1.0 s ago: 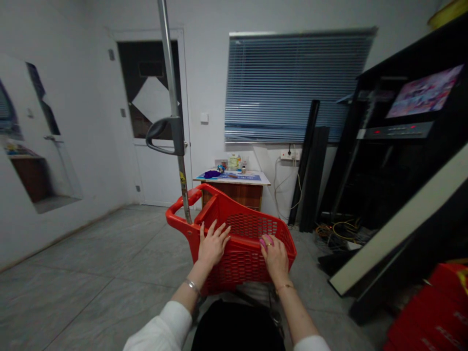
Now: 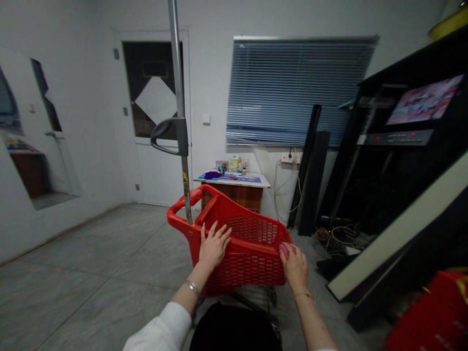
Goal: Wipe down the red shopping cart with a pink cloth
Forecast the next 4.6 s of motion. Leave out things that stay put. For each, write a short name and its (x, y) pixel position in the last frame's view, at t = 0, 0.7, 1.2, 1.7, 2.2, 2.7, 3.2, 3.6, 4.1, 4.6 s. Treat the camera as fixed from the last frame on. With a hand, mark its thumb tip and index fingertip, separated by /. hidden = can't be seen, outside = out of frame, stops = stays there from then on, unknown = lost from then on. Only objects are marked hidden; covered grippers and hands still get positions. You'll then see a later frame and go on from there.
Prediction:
pink cloth: (284, 251) (278, 249) (252, 242) (285, 249) (255, 244) (275, 248) (263, 245) (272, 248) (268, 247) (281, 251)
left hand: (229, 238)/(233, 228) (229, 238)/(233, 229) (228, 238)/(233, 229) (228, 237)/(233, 229) (228, 239)/(234, 230) (232, 244)/(234, 231) (232, 245)/(236, 232) stops
right hand: (281, 249)/(283, 244) (276, 248)/(276, 242) (252, 244)/(253, 236) (283, 248)/(283, 243) (255, 244)/(254, 237) (272, 246)/(272, 240) (263, 246)/(262, 239) (269, 247)/(270, 240) (266, 247)/(266, 241) (278, 249)/(281, 243)

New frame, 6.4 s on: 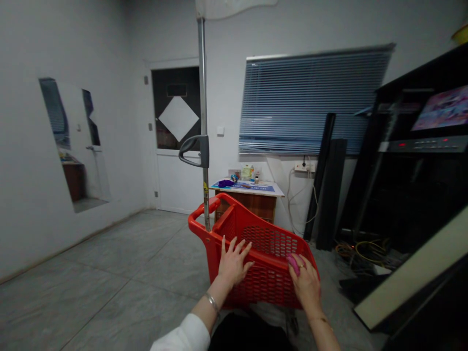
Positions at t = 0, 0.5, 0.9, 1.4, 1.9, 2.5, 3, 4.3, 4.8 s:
pink cloth: (294, 263) (259, 256) (305, 271) (302, 268) (265, 254) (267, 255) (276, 256) (280, 261) (297, 263)
right hand: (290, 265)/(290, 255) (257, 260)/(258, 248) (298, 271)/(300, 259) (299, 271)/(301, 259) (267, 261)/(265, 248) (270, 259)/(267, 248) (275, 258)/(273, 250) (281, 264)/(279, 252) (289, 260)/(291, 254)

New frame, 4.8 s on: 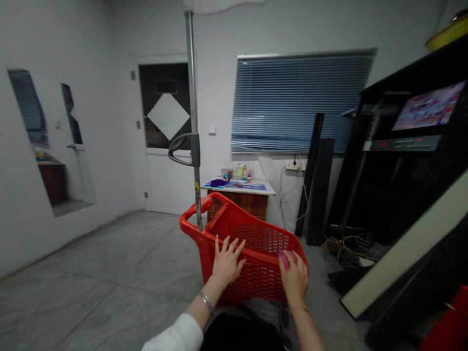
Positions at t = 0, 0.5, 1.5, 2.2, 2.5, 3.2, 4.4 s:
pink cloth: (287, 259) (285, 259) (295, 263) (295, 262) (295, 262) (295, 263) (253, 252)
right hand: (279, 257)/(281, 251) (281, 261)/(281, 252) (293, 265)/(294, 255) (293, 266)/(293, 254) (293, 264)/(293, 253) (293, 265)/(292, 253) (249, 255)/(247, 245)

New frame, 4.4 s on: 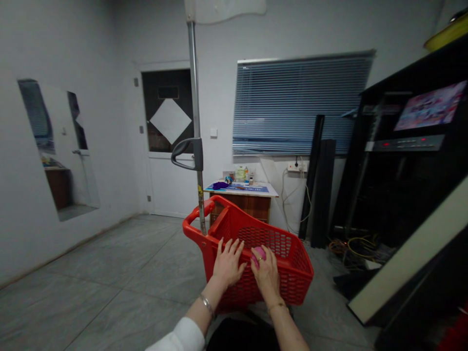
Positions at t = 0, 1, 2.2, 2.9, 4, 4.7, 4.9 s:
pink cloth: (258, 254) (264, 256) (291, 259) (261, 255) (265, 258) (260, 255) (264, 256)
right hand: (254, 258)/(252, 248) (264, 255)/(264, 247) (289, 260)/(289, 251) (260, 254)/(258, 247) (263, 259)/(261, 251) (259, 254)/(259, 248) (262, 257)/(260, 249)

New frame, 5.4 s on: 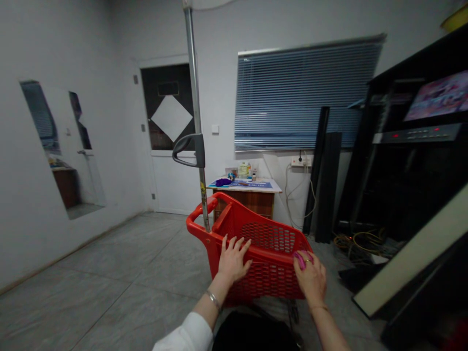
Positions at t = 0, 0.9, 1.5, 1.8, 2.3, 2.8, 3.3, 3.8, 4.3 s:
pink cloth: (301, 259) (283, 256) (279, 253) (271, 253) (307, 260) (266, 252) (305, 259) (289, 254) (294, 256)
right hand: (298, 260)/(299, 253) (281, 257)/(279, 249) (275, 252)/(276, 246) (268, 253)/(267, 247) (303, 260)/(304, 254) (262, 251)/(262, 245) (303, 258)/(303, 253) (284, 252)/(285, 248) (291, 256)/(291, 250)

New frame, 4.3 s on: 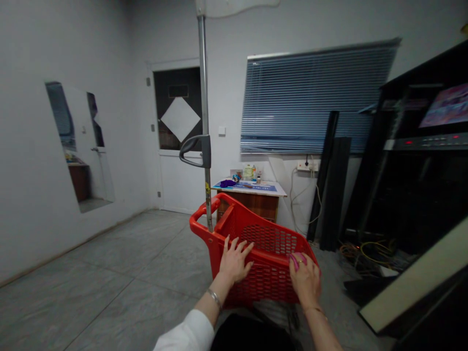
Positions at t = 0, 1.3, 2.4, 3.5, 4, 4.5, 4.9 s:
pink cloth: (296, 260) (282, 256) (304, 261) stops
right hand: (293, 260)/(293, 254) (280, 260)/(278, 252) (301, 262)/(301, 254) stops

